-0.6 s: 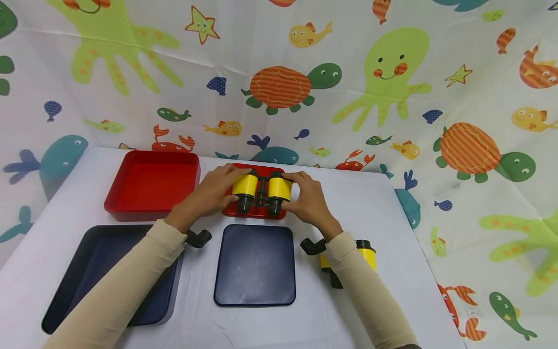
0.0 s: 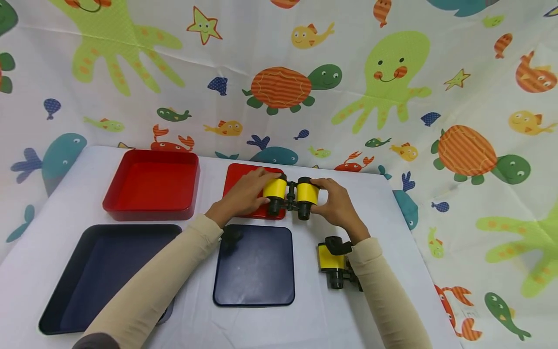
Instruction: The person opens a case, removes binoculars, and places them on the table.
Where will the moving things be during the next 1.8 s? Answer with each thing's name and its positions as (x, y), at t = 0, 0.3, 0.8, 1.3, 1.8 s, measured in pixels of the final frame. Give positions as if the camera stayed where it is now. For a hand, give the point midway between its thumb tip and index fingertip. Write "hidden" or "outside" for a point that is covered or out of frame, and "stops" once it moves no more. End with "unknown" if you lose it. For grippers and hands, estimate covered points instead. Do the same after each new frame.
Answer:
yellow and black binoculars: (290, 196) (298, 195) (310, 196) (315, 198) (319, 199)
left hand: (271, 189) (278, 189) (290, 190) (297, 192) (300, 192)
right hand: (306, 194) (314, 195) (326, 196) (331, 198) (333, 198)

